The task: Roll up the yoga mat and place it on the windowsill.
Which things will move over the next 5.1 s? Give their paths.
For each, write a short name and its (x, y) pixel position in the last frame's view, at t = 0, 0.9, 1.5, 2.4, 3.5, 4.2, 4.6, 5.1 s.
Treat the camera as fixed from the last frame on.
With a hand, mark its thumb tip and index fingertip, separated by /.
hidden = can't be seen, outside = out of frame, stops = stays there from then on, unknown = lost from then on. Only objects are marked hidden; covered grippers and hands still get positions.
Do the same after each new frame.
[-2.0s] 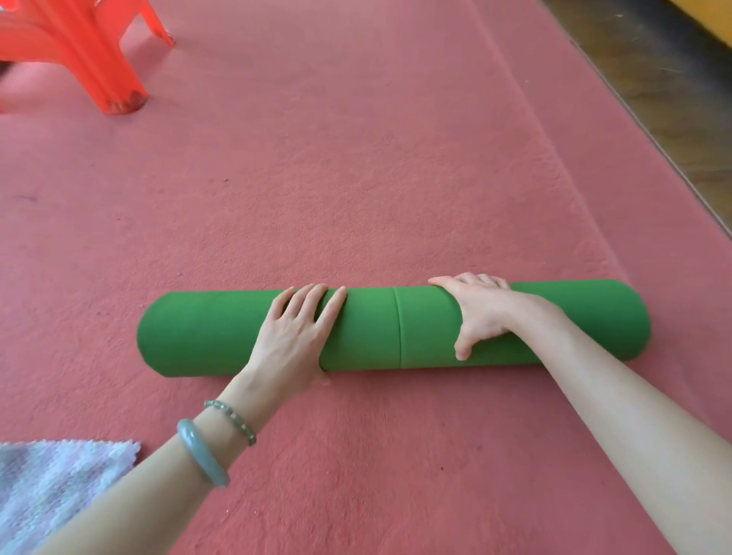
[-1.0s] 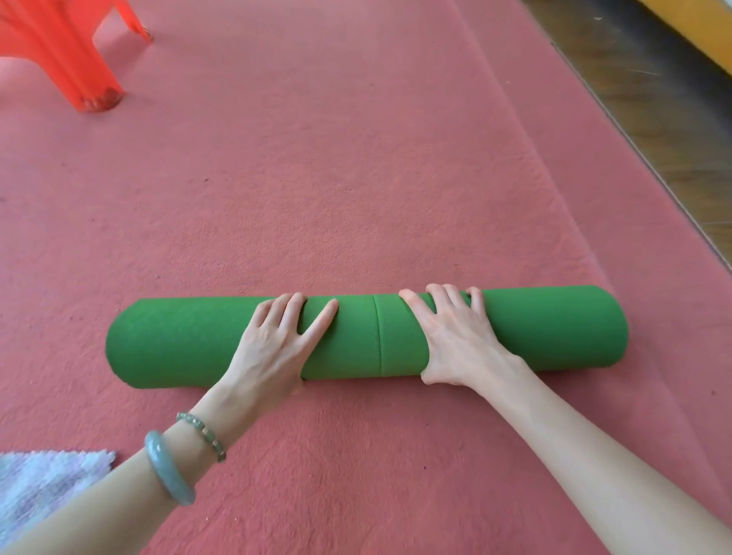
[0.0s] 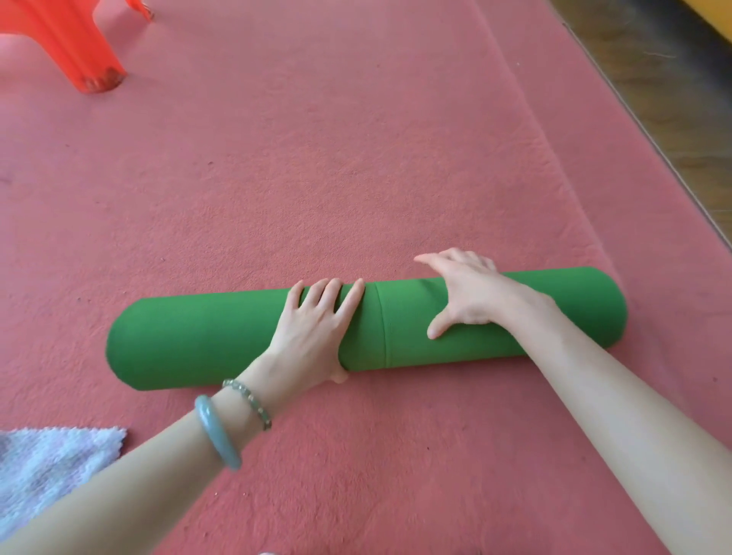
green yoga mat: (381, 325) (383, 319) (387, 311) (429, 80) hidden hidden hidden outside
left hand: (341, 383)/(358, 279) (354, 354)/(355, 279) (377, 365)/(353, 297) (372, 144)/(375, 38) unknown
right hand: (425, 336)/(413, 254) (425, 349)/(437, 288) (407, 308)/(424, 312) (465, 20)/(477, 81) unknown

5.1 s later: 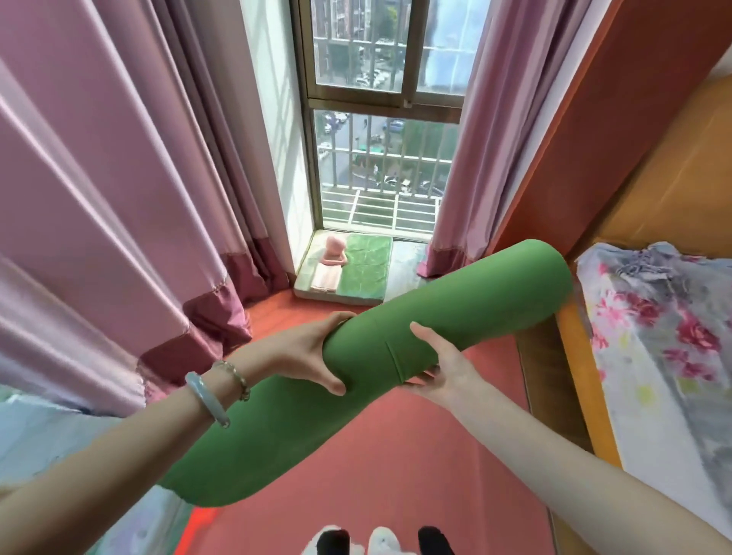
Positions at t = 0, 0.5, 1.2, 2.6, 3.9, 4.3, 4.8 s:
green yoga mat: (387, 346) (370, 240) (370, 192) (386, 271) (388, 261) stops
left hand: (345, 390)/(360, 317) (345, 234)/(356, 198) (362, 166)/(365, 147) (377, 258)/(377, 248) (374, 241)/(370, 234) (377, 184)/(372, 184) (409, 129)/(413, 112)
right hand: (403, 331)/(416, 338) (383, 201)/(391, 214) (385, 151)/(389, 161) (389, 247)/(392, 254) (389, 233)/(395, 230) (394, 194)/(399, 187) (422, 143)/(438, 123)

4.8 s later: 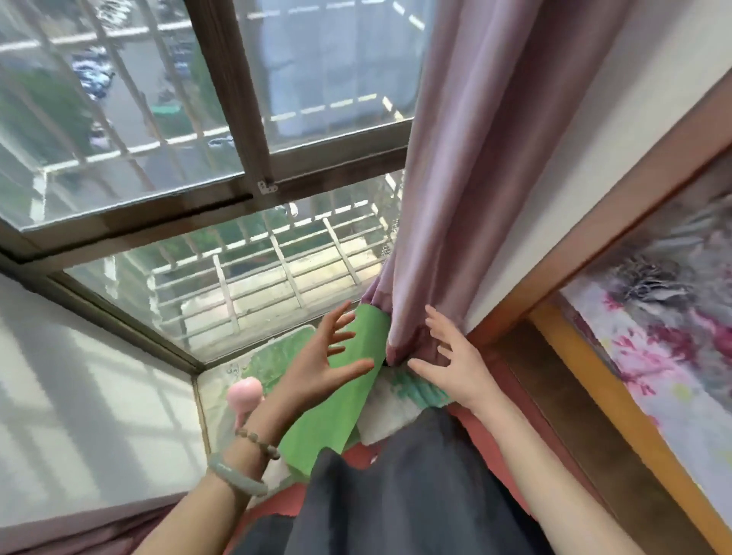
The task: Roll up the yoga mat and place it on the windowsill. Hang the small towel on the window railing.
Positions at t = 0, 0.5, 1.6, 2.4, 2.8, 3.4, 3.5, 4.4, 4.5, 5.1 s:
left hand: (377, 363)/(354, 301) (649, 479)/(635, 352) unknown
right hand: (409, 363)/(425, 306) (691, 515)/outside unknown

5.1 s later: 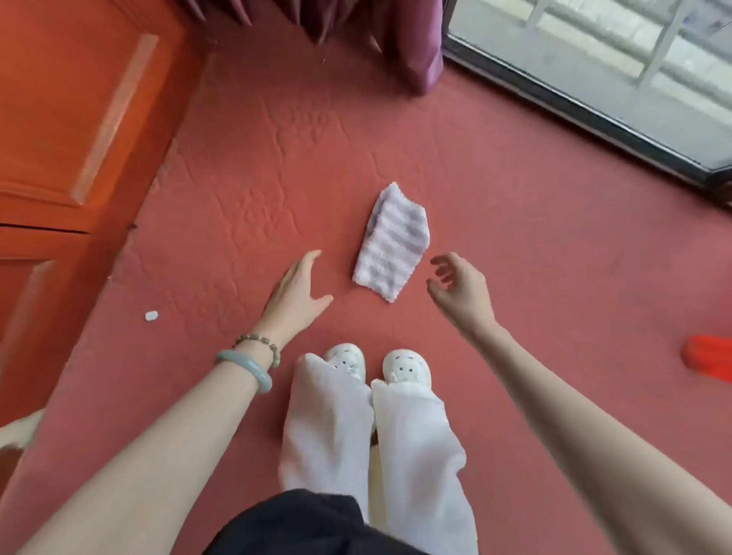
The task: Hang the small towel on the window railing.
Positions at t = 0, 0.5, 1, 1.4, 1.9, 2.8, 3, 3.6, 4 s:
small lilac striped towel: (391, 243) (392, 240) (383, 228) (395, 178) hidden hidden hidden hidden hidden
left hand: (331, 296)/(319, 253) (358, 286)/(351, 266) (349, 251)/(347, 246) (278, 152)/(303, 143) unknown
right hand: (433, 282)/(430, 266) (383, 299)/(389, 281) (414, 251)/(416, 251) (601, 151)/(546, 148) unknown

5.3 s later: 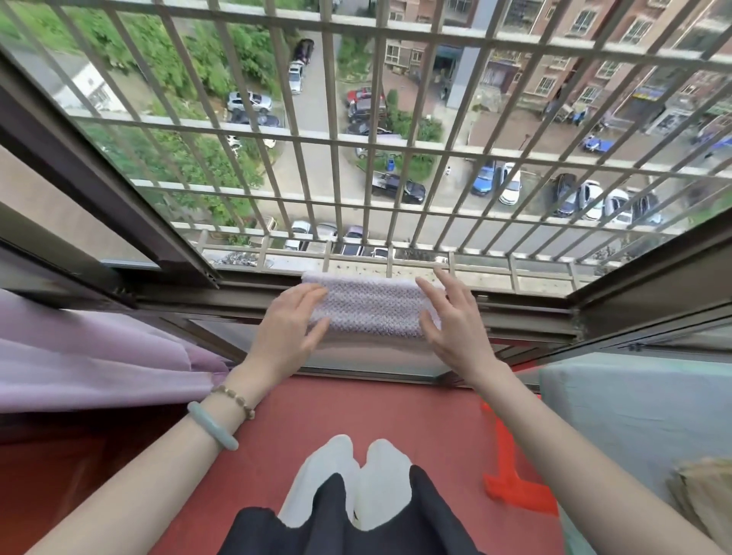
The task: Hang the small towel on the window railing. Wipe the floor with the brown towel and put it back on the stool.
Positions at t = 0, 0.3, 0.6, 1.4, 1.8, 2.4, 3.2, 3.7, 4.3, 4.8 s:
small lilac striped towel: (372, 304) (371, 302) (371, 304) (388, 327) stops
brown towel: (705, 503) (705, 503) (705, 503) (705, 503) (705, 503) (705, 503) (705, 503) (704, 512) outside outside
left hand: (329, 316)/(323, 291) (352, 323)/(337, 295) (351, 326)/(337, 285) (602, 482)/(609, 388) outside outside outside/(730, 532) outside/(690, 507) outside outside
right hand: (425, 309)/(421, 283) (391, 323)/(399, 295) (395, 326)/(403, 297) (690, 535)/outside outside outside outside outside outside outside

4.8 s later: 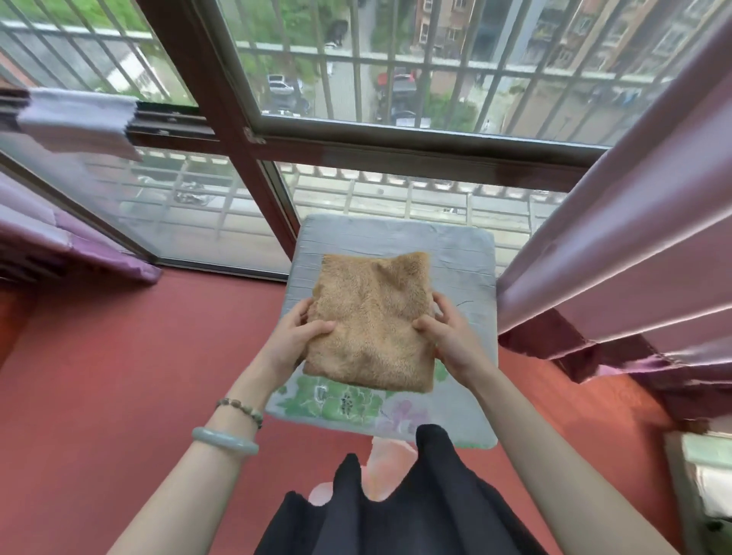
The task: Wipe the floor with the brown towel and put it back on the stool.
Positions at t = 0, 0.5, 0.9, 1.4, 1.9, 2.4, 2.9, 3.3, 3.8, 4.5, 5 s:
brown towel: (372, 322) (352, 446) outside outside outside outside outside outside outside outside outside
left hand: (340, 329)/(336, 301) (305, 470)/(306, 423) outside/(346, 544) outside outside outside outside outside outside outside outside
right hand: (417, 324)/(409, 291) (400, 471)/(401, 409) outside outside outside outside outside outside outside outside outside

